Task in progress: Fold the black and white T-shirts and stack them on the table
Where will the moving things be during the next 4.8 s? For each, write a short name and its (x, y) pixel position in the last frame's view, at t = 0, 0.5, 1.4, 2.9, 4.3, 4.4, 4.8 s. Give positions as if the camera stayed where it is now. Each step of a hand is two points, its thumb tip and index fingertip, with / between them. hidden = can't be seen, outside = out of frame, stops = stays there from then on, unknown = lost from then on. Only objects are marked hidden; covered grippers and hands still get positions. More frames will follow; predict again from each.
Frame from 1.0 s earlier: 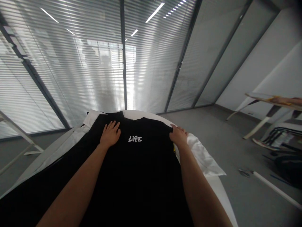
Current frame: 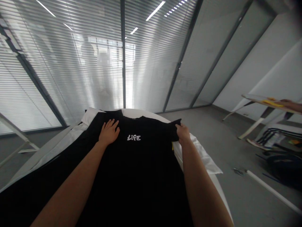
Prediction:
black printed T-shirt: (136, 168) (134, 166) (133, 166) (126, 161) (123, 165) (122, 165) (114, 165)

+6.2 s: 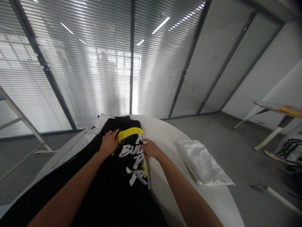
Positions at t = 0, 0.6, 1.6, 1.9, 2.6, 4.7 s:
black printed T-shirt: (125, 172) (126, 172) (140, 176) (141, 176) (142, 172) (142, 169)
left hand: (118, 135)/(118, 129) (120, 137)/(121, 132) (139, 151)/(138, 140) (139, 154)/(140, 147) (133, 155)/(140, 147) (130, 146)/(126, 141)

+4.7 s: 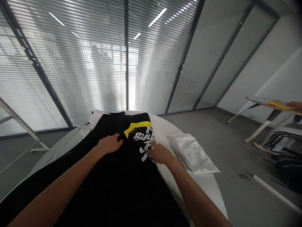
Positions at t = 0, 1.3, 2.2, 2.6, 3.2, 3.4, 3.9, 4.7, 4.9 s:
black printed T-shirt: (134, 161) (137, 174) (137, 177) (135, 180) stops
left hand: (123, 140)/(119, 136) (118, 208)/(124, 164) (121, 180)/(123, 181) (126, 173)/(131, 160) (128, 178)/(129, 171) (127, 189)/(130, 178) (126, 182)/(130, 170) (107, 226)/(122, 219) (116, 212)/(125, 210)
right hand: (149, 152)/(149, 146) (151, 180)/(154, 162) (159, 180)/(158, 178) (141, 181)/(141, 185) (132, 184)/(131, 182) (135, 185)/(133, 185) (128, 214)/(130, 208) outside outside

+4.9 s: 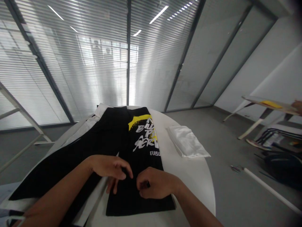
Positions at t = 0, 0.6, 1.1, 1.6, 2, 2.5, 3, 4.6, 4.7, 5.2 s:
black printed T-shirt: (139, 155) (139, 156) (139, 155) (139, 155) (139, 155) (139, 155) (137, 160) (139, 177) stops
left hand: (127, 175)/(132, 177) (128, 158)/(134, 155) (130, 138)/(128, 137) (128, 132)/(128, 134) (126, 134)/(125, 130) (127, 135)/(123, 137) (124, 145)/(120, 147) (128, 139)/(121, 144) (128, 137)/(122, 142) (128, 127)/(127, 128)
right hand: (143, 196)/(140, 195) (144, 198)/(144, 198) (144, 200)/(145, 199) (144, 200)/(145, 199) (142, 197)/(142, 198) (155, 153)/(155, 148) (154, 161)/(151, 157) (153, 145)/(155, 147) (153, 142)/(155, 145) (149, 127)/(149, 126)

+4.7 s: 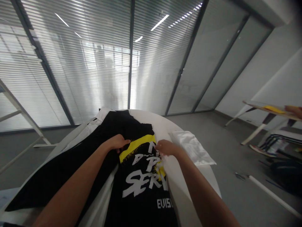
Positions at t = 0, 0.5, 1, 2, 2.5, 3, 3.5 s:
black printed T-shirt: (142, 186) (141, 184) (141, 183) (140, 173) stops
left hand: (131, 142)/(124, 148) (131, 132)/(129, 132) unknown
right hand: (156, 148)/(158, 151) (152, 132)/(152, 131) (152, 126)/(152, 126) (154, 123)/(155, 121) (155, 127)/(154, 122) (157, 130)/(158, 133) (150, 129)/(148, 128)

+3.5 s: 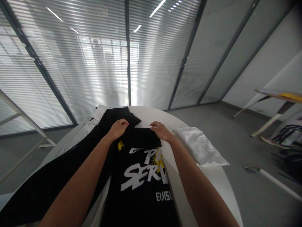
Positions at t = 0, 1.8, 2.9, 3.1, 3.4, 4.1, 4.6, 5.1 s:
black printed T-shirt: (141, 180) (140, 172) (138, 170) (139, 168) (138, 166) (137, 169) stops
left hand: (127, 125)/(129, 126) (130, 124)/(128, 123) (129, 121)/(126, 118) (128, 119)/(128, 120) (128, 118)/(126, 120) (121, 134)/(124, 131) (125, 130)/(120, 133) (128, 138)/(125, 136)
right hand: (151, 128)/(149, 127) (154, 121)/(154, 122) (150, 127)/(150, 126) (153, 122)/(152, 123) (155, 121)/(152, 123) (159, 132)/(157, 131) (151, 133)/(148, 134) (148, 137)/(147, 134)

